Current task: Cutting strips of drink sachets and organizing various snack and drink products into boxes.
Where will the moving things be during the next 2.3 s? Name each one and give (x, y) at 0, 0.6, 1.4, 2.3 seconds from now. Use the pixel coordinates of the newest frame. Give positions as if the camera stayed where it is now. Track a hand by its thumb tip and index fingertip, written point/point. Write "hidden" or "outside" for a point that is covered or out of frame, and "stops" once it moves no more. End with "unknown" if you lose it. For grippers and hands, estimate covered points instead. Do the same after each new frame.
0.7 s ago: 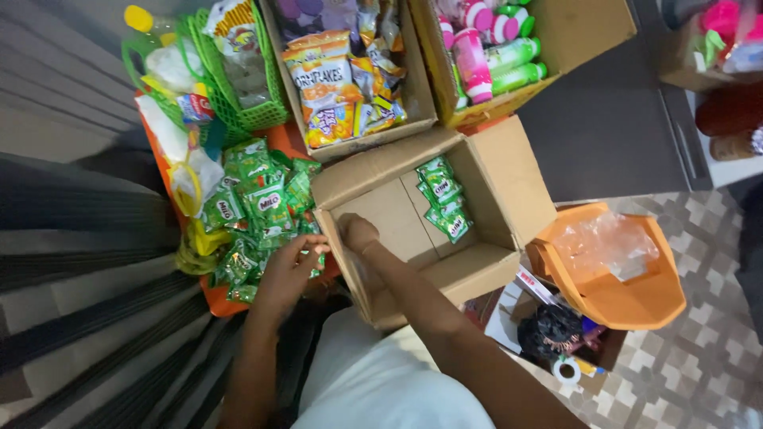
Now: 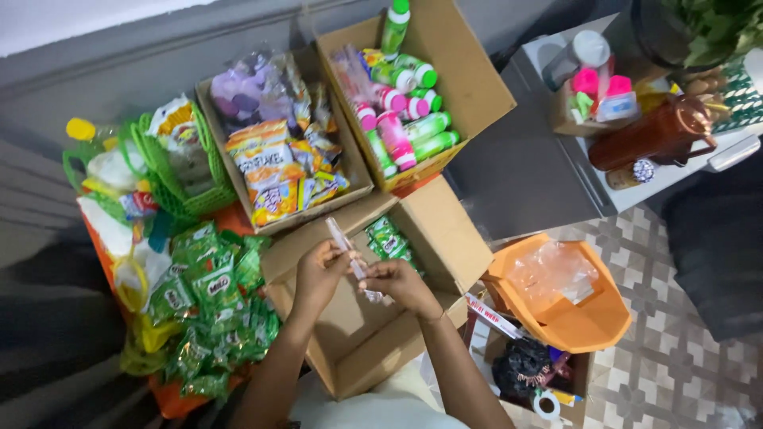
slim clear pinkish plastic packet: (351, 255) (368, 98) (351, 85) (351, 85)
left hand: (349, 254)/(351, 244) (315, 265)/(315, 252) (211, 304)/(189, 304) (264, 311)/(256, 294)
right hand: (363, 286)/(359, 282) (384, 127)/(385, 125) (341, 321)/(329, 310) (410, 259)/(411, 259)

